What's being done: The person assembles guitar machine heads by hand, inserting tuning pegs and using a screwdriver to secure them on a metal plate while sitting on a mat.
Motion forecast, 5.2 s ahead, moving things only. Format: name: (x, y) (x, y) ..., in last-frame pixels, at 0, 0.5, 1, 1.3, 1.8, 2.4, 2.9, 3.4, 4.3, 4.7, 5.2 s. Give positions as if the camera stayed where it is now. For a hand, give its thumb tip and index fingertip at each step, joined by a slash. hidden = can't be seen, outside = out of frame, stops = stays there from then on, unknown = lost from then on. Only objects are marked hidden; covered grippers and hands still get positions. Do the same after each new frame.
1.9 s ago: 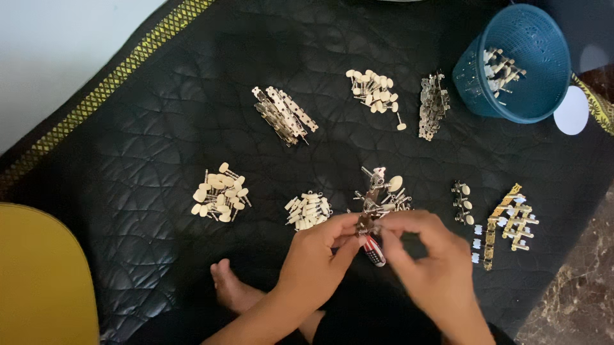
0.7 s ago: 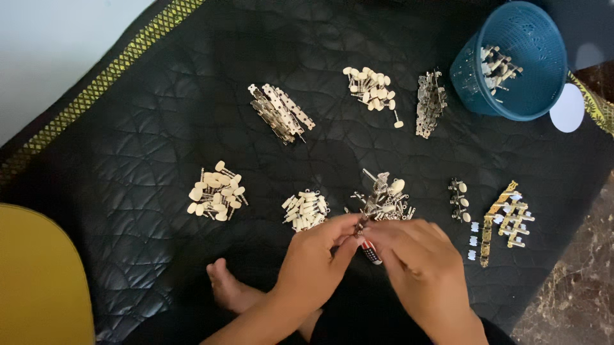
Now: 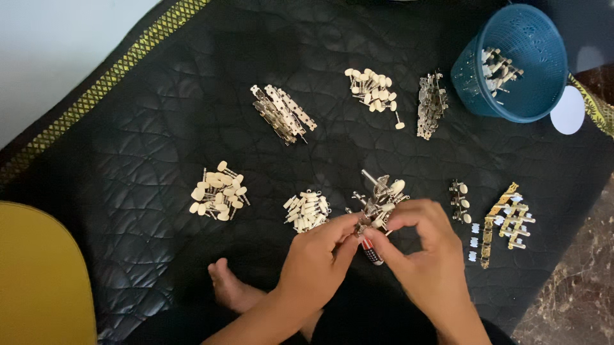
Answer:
metal machine head plate with cream tuning pegs: (373, 205) (385, 213) (383, 212) (380, 212) (382, 213) (372, 203) (369, 203) (359, 194) (360, 194) stops
left hand: (355, 239)/(363, 217) (362, 246)/(369, 229) (356, 247)/(341, 257) (355, 248)/(339, 259) (358, 246)/(349, 256) (361, 240)/(371, 225) (358, 240)/(367, 225) (352, 230)/(358, 215) (353, 229)/(360, 214) (355, 232)/(364, 216) (356, 234)/(362, 220)
right hand: (371, 233)/(389, 227) (373, 237)/(374, 198) (371, 239)/(375, 204) (371, 242)/(383, 226) (365, 243)/(362, 224) (362, 235)/(362, 227) (367, 226)/(357, 224) (422, 193)/(415, 184) (397, 225)/(394, 216) (367, 231)/(363, 223) (364, 228)/(358, 221)

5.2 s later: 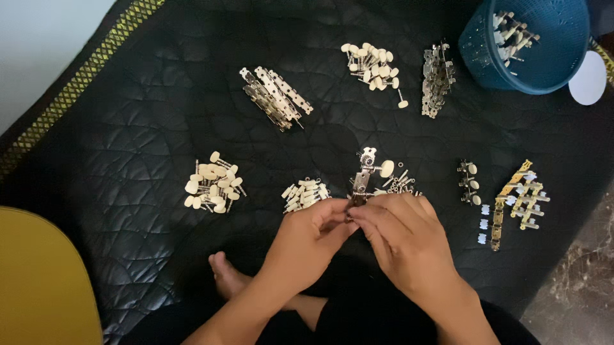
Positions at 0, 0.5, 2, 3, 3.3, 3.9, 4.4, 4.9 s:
metal machine head plate with cream tuning pegs: (362, 182) (361, 183) (357, 182) (367, 190) (367, 191) (368, 194) (373, 196) (377, 198)
screwdriver with stars-and-stripes handle: (374, 239) (374, 239) (374, 239) (405, 279) (402, 273) (401, 278) (407, 282) (417, 280)
left hand: (354, 225)/(361, 209) (353, 225)/(362, 207) (355, 223)/(360, 209) (362, 234)/(362, 212) stops
right hand: (362, 218)/(354, 211) (367, 225)/(360, 209) (388, 233)/(401, 225) (407, 303)/(418, 273) (403, 298)/(414, 268) (404, 295)/(415, 270) (410, 304)/(417, 273) (420, 304)/(435, 270)

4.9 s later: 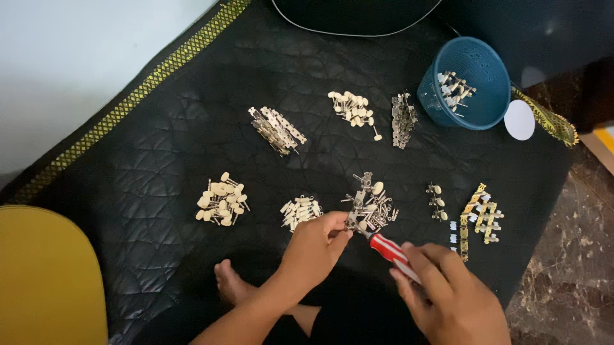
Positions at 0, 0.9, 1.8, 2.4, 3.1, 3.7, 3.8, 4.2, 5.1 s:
metal machine head plate with cream tuning pegs: (360, 201) (361, 204) (359, 206) (356, 204) (357, 204) (356, 202) (352, 200) (353, 201) (349, 194)
left hand: (349, 233)/(348, 214) (349, 234)/(348, 216) (348, 237)/(350, 221) (345, 234)/(345, 214) (343, 234)/(351, 223) (343, 232)/(348, 216) (340, 232)/(346, 215) (338, 229)/(346, 216) (334, 224)/(338, 211)
right hand: (397, 279)/(405, 247) (400, 283)/(409, 241) (390, 272)/(400, 235) (386, 276)/(414, 269) (391, 272)/(413, 248) (392, 273)/(410, 251) (391, 274)/(409, 237) (391, 280)/(409, 242) (387, 266)/(396, 242)

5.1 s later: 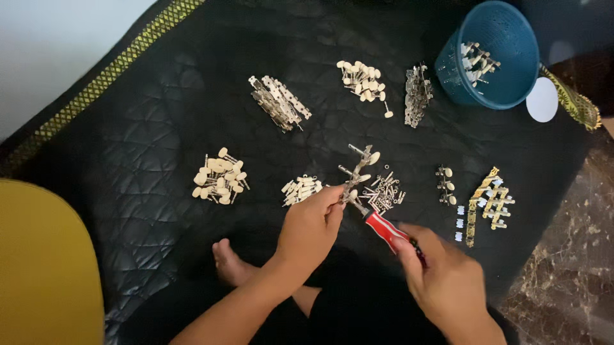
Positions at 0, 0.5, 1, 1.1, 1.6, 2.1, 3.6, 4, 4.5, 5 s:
metal machine head plate with cream tuning pegs: (357, 175) (361, 182) (358, 177) (364, 182) (360, 182) (353, 172) (320, 142) (315, 137) stops
screwdriver with stars-and-stripes handle: (390, 234) (396, 235) (384, 238) (389, 242) (392, 236) (433, 231) (358, 221) (359, 220) (362, 220) (366, 221)
left hand: (339, 207)/(344, 193) (341, 212)/(349, 197) (338, 205)/(345, 185) (338, 205)/(346, 187) (343, 210)/(349, 193) (346, 204)/(344, 191) (316, 179)/(315, 163) stops
right hand: (395, 253)/(406, 228) (396, 261)/(412, 229) (389, 255)/(393, 238) (384, 262)/(401, 235) (402, 245)/(405, 230) (440, 241)/(430, 228) (356, 234)/(363, 227) (358, 234)/(365, 225) (347, 197)/(346, 193) (358, 180)/(357, 177)

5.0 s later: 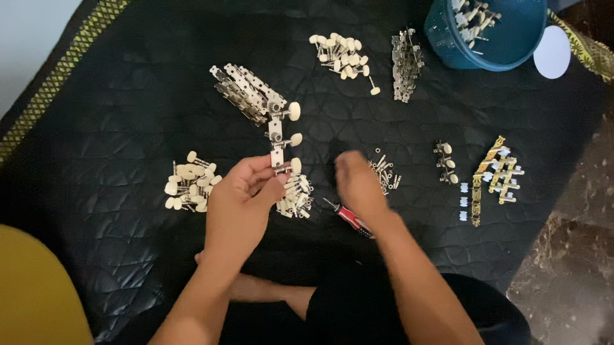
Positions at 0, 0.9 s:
metal machine head plate with cream tuning pegs: (276, 136) (298, 149)
left hand: (284, 180)/(281, 161) (304, 190)/(302, 171)
right hand: (344, 171)/(342, 166) (371, 140)/(371, 140)

